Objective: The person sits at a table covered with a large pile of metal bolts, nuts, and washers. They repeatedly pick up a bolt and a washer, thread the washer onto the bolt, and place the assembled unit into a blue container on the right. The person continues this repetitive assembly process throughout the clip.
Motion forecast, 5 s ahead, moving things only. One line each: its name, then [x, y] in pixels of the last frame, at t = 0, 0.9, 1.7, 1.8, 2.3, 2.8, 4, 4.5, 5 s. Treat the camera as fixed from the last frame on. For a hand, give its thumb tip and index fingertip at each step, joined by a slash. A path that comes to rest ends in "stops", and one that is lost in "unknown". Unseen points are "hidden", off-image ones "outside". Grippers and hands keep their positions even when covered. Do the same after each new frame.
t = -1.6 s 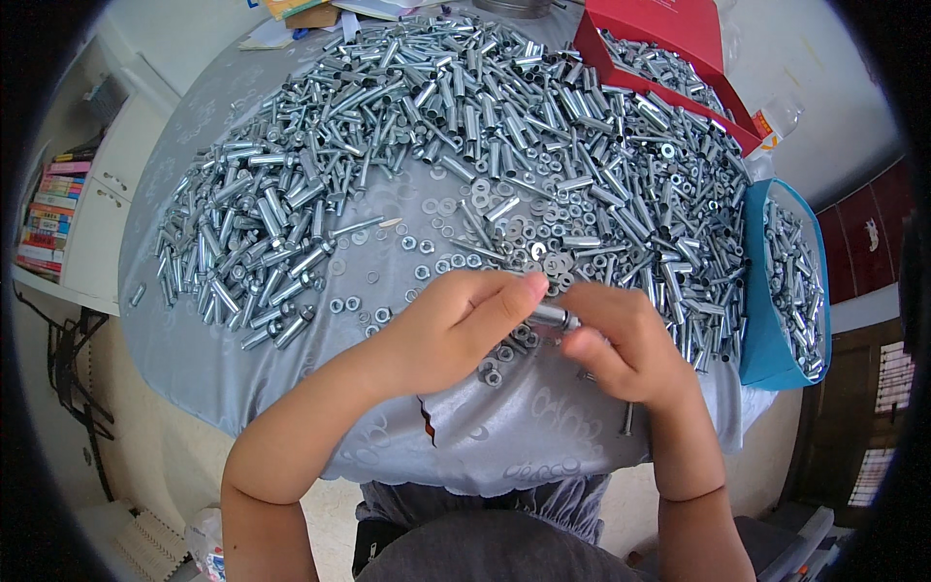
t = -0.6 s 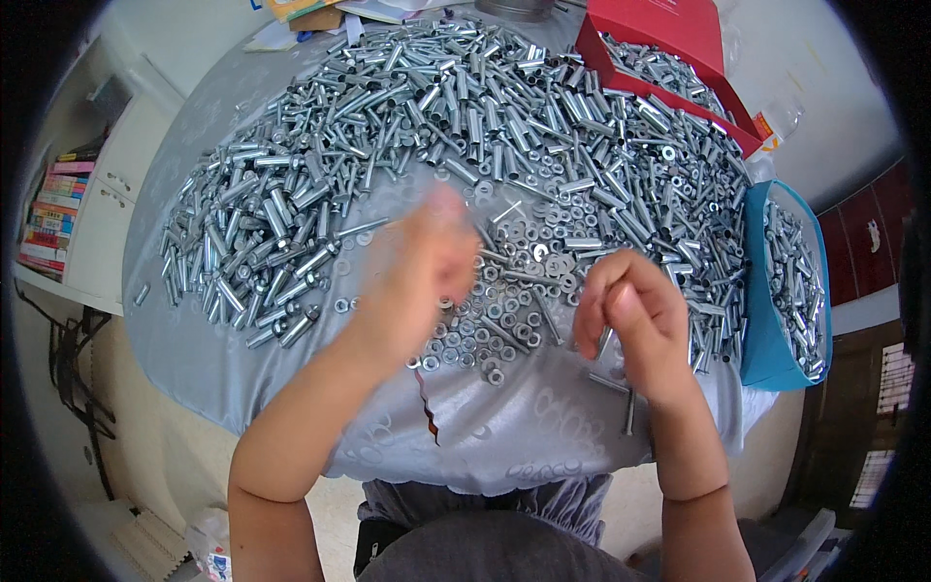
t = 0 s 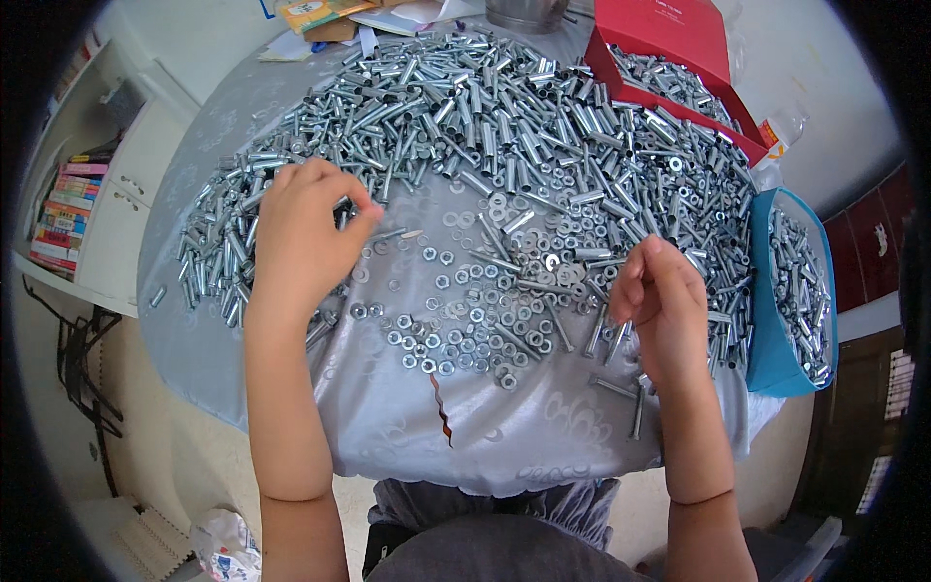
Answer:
steel bolt: [384, 236] [496, 237] [511, 282] [510, 277] [495, 277] [499, 282] hidden hidden hidden
steel sleeve tube: [592, 253] [591, 251] [592, 273] [589, 271] [562, 282] [566, 282] [519, 305] [507, 315] [452, 240]
left hand: [365, 211]/[353, 199] [498, 242]/[487, 235] [539, 285]/[534, 290] [541, 277]/[534, 281] [538, 268]/[518, 249] [547, 279]/[518, 236] [556, 307]/[519, 259] [560, 310]/[551, 311] [497, 220]/[499, 236]
right hand: [658, 237]/[634, 273] [604, 261]/[601, 245] [605, 278]/[598, 259] [599, 277]/[593, 261] [571, 293]/[574, 272] [574, 291]/[572, 268] [538, 328]/[540, 299] [546, 357]/[570, 342] [532, 376]/[504, 361]

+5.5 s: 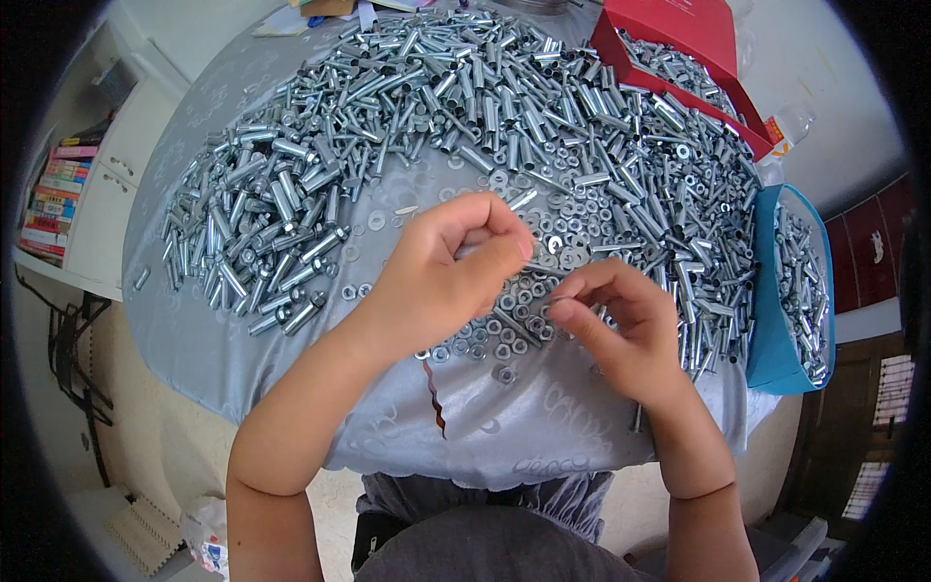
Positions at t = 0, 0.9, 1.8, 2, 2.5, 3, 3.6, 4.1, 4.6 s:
steel sleeve tube: [468, 249] [498, 278] [487, 234] [466, 220] hidden hidden hidden hidden hidden
left hand: [523, 242]/[519, 250] [558, 281]/[544, 290] [538, 235]/[540, 230] [518, 210]/[518, 226] [516, 212]/[519, 229] [534, 236]/[531, 250] [543, 265]/[537, 290] [555, 269]/[554, 304] [528, 231]/[526, 261]
right hand: [555, 318]/[557, 304] [560, 314]/[572, 296] [554, 301]/[557, 283] [540, 302]/[527, 285] [537, 304]/[517, 287] [538, 299]/[545, 284] [550, 293]/[550, 287] [554, 295]/[556, 274] [549, 328]/[546, 302]

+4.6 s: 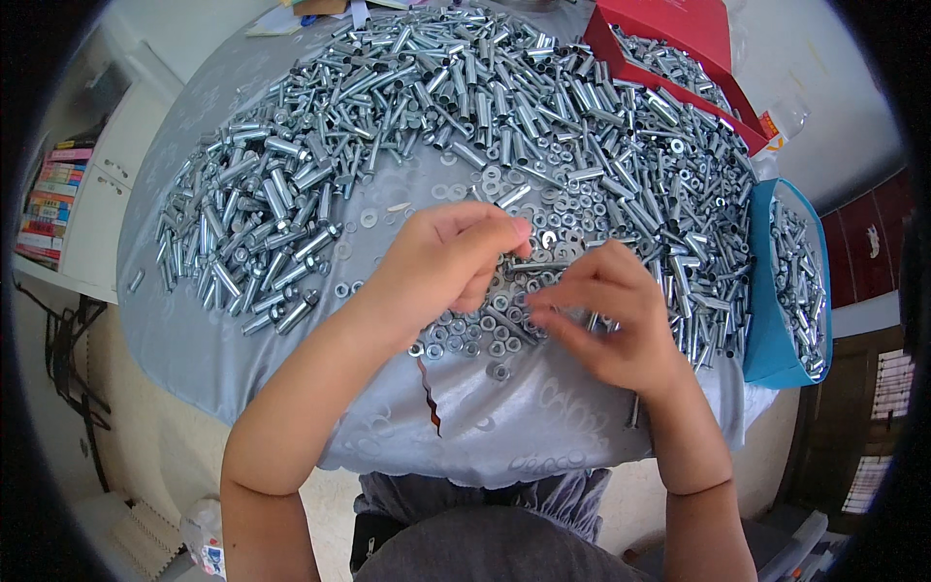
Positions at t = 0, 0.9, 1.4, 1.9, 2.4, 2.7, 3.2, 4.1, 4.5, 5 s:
steel hex nut: hidden [552, 279] [545, 283] [543, 290] [553, 326] [552, 317] [554, 322] stops
left hand: [522, 226]/[520, 256] [527, 260]/[531, 282] [529, 265]/[531, 291] [529, 253]/[506, 293] [551, 289]/[519, 312] [548, 286]/[519, 308] [551, 287]/[516, 314] [551, 294]/[519, 318] [546, 291]/[517, 312] [553, 296]/[526, 314]
right hand: [544, 324]/[541, 297] [559, 301]/[559, 258] [546, 307]/[550, 265] [543, 310]/[555, 295] [540, 343]/[552, 327] [542, 345]/[553, 306] [540, 347]/[563, 316] [539, 348]/[556, 318] [541, 351]/[551, 320] [539, 344]/[556, 328]

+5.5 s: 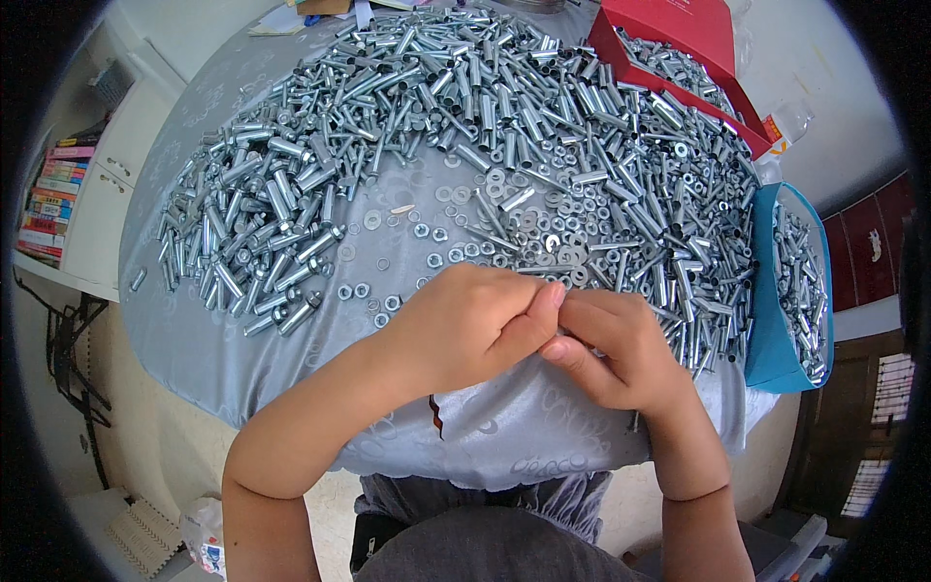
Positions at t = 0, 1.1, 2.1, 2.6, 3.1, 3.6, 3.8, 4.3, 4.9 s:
steel bolt: hidden [546, 269] [546, 269] [546, 269] [545, 271] [561, 254] [559, 255] [554, 252] [559, 265]
steel sleeve tube: hidden hidden hidden hidden hidden [608, 242] [607, 244] [601, 262] [597, 269]
left hand: [556, 301]/[528, 320] [435, 151]/[452, 205] [505, 244]/[506, 227] [515, 290]/[514, 272] [518, 282]/[517, 266] [528, 258]/[524, 242] [528, 257]/[523, 242] [523, 254]/[518, 239] [536, 276]/[539, 255]
right hand: [540, 351]/[558, 337] [617, 292]/[583, 336] [665, 216]/[671, 213] [689, 211]/[694, 212] [637, 234]/[618, 218] [611, 252]/[609, 236] [608, 256]/[607, 242] [593, 276]/[593, 253] [582, 287]/[582, 249]

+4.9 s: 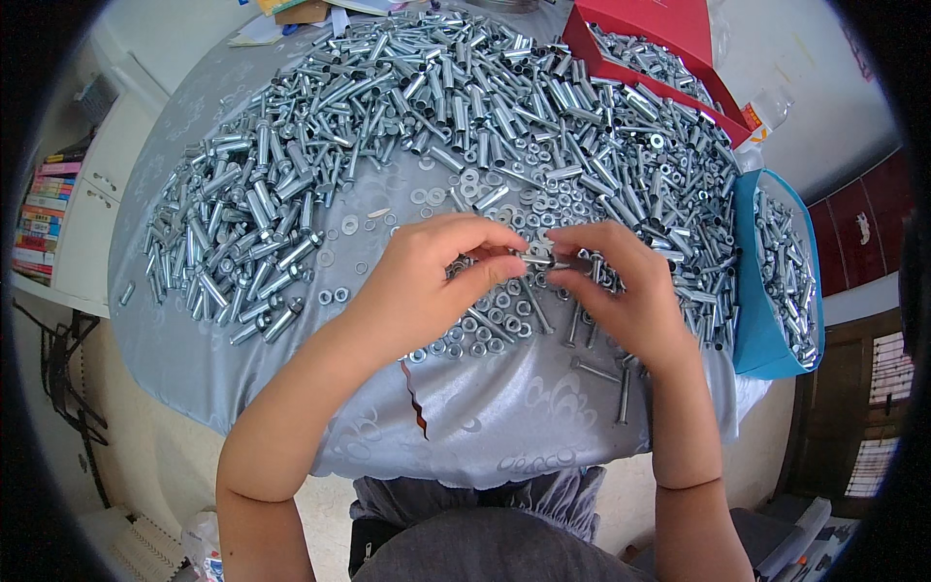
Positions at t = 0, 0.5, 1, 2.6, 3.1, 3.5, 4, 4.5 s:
steel sleeve tube: [572, 263] [554, 281] [544, 254] [524, 277] [524, 277] [523, 272] [469, 213] [484, 226]
flat steel washer: hidden hidden hidden [547, 279] [554, 279] [536, 274] [486, 208] [502, 223]
left hand: [511, 272]/[513, 252] [534, 294]/[528, 272] [515, 252]/[513, 246] [511, 246]/[488, 300] [514, 245]/[498, 299] [514, 239]/[508, 291] [448, 170]/[442, 241] [463, 184]/[458, 252]
right hand: [558, 282]/[556, 244] [547, 295]/[547, 263] [558, 281]/[569, 259] [556, 299]/[559, 275] [562, 291]/[564, 265] [542, 295]/[547, 256] [553, 316]/[537, 294] [543, 307]/[544, 294]

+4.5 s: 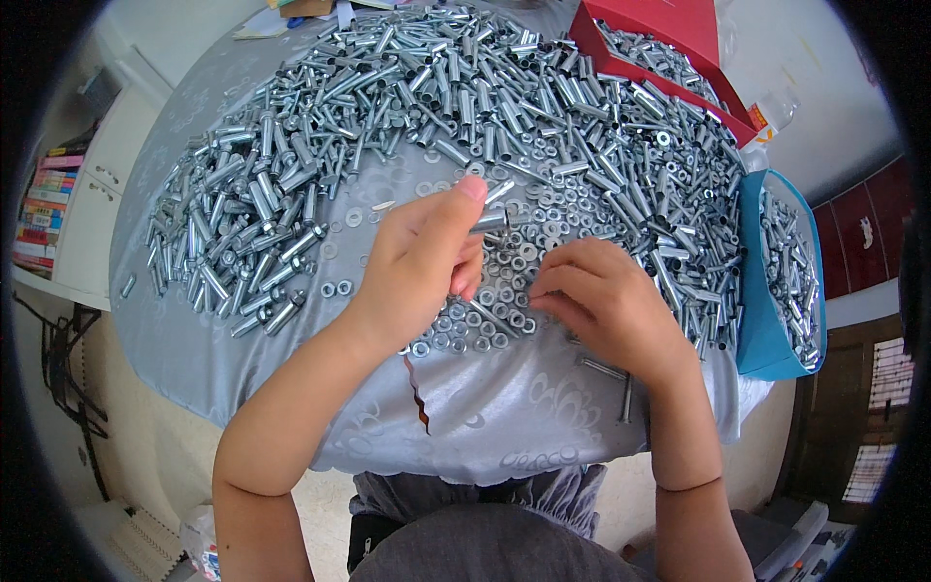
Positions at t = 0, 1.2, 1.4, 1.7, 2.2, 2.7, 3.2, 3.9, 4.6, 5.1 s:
steel sleeve tube: [490, 220] [524, 271] [522, 265] [520, 262] [508, 246] [518, 266] [530, 276] [531, 281] [540, 293] [533, 285]
flat steel washer: [508, 217] [540, 273] [538, 267] [541, 265] [526, 248] [536, 267] [548, 279] [547, 282] [557, 300] [549, 291]
steel hex nut: hidden hidden hidden hidden hidden [555, 274] [564, 284] [559, 285] [568, 303] [559, 295]
left hand: [470, 177]/[463, 245] [516, 228]/[491, 298] [514, 224]/[492, 296] [512, 218]/[490, 292] [499, 200]/[476, 275] [510, 218]/[481, 290] [521, 242]/[501, 307] [524, 248]/[507, 305] [534, 256]/[528, 308] [527, 250]/[511, 304]
right hand: [548, 302]/[548, 290] [560, 285]/[566, 263] [546, 291]/[552, 264] [539, 305]/[547, 271] [539, 325]/[526, 303] [552, 293]/[561, 255] [553, 306]/[564, 277] [544, 320]/[556, 279] [543, 328]/[551, 287] [542, 317]/[553, 267]

